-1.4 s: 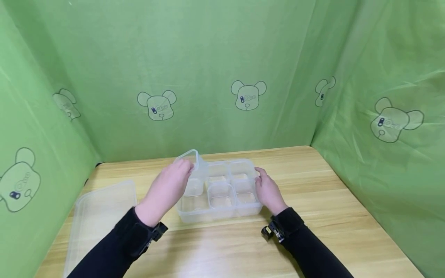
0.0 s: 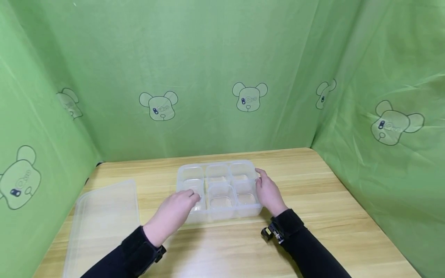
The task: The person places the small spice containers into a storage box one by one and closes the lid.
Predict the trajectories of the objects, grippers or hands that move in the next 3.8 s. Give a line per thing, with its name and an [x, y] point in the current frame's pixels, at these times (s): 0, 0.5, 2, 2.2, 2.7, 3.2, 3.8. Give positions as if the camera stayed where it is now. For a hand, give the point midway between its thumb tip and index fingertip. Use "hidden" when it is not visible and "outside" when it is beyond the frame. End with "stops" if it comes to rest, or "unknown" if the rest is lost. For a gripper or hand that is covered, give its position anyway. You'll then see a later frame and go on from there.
left hand: [207, 201] [211, 207] [211, 207] [210, 207] [204, 202] [175, 194] [136, 201]

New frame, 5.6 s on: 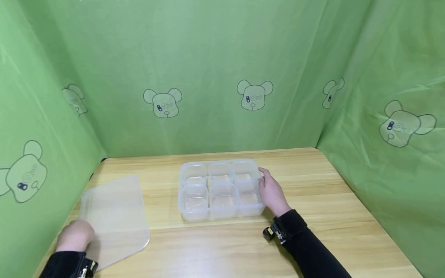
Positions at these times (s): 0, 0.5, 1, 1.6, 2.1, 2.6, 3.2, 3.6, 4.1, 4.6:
translucent plastic lid: hidden [123, 218] [133, 213] [144, 207] [148, 193] [151, 179] [184, 160] [199, 172] [203, 179] [210, 184]

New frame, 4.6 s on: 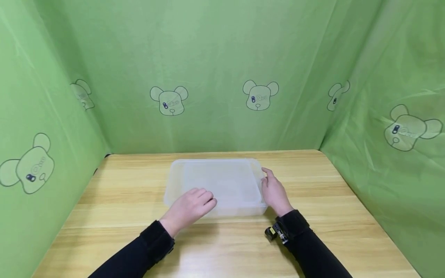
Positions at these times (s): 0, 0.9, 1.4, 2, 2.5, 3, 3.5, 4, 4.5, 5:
translucent plastic lid: [215, 182] [218, 181] [218, 182] [220, 182] [219, 183] [219, 181] [224, 177] [226, 180] stops
left hand: [220, 198] [234, 205] [226, 203] [189, 181] [185, 182] [187, 182] [193, 178] [194, 182] stops

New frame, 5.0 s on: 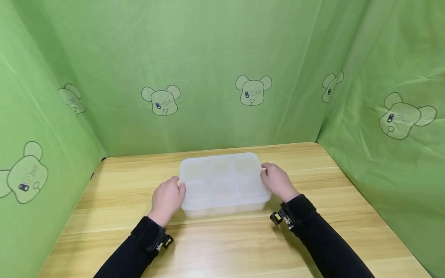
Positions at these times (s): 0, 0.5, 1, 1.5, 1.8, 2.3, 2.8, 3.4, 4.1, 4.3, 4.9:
left hand: [192, 180] [192, 176] [190, 171] [194, 173] [194, 173] [193, 172] [194, 173] [191, 181] [192, 200] [193, 199] [189, 192]
right hand: [273, 167] [271, 164] [270, 163] [269, 164] [269, 164] [268, 164] [268, 165] [268, 167] [264, 154] [262, 155] [267, 160]

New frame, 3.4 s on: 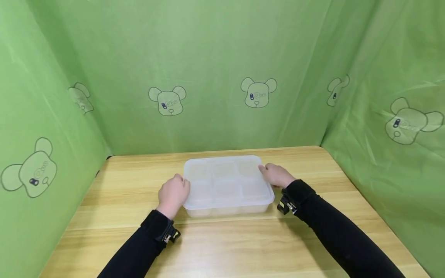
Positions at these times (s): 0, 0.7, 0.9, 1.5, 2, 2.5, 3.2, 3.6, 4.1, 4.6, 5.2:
left hand: [195, 181] [196, 200] [196, 199] [192, 192] [193, 181] [201, 168] [206, 160] [210, 158] [210, 158] [210, 171] [208, 168]
right hand: [272, 169] [267, 156] [266, 157] [270, 162] [277, 171] [283, 184] [277, 196] [275, 203] [273, 204] [270, 188] [262, 167]

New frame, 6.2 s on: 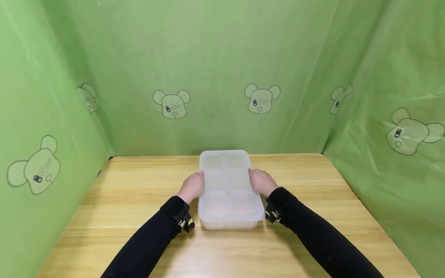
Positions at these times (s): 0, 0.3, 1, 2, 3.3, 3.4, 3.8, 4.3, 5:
left hand: [213, 175] [214, 176] [214, 175] [210, 188] [211, 206] [210, 206] [204, 202] [199, 188] [202, 170]
right hand: [262, 175] [262, 175] [262, 175] [262, 168] [261, 155] [263, 157] [271, 161] [280, 169] [284, 184]

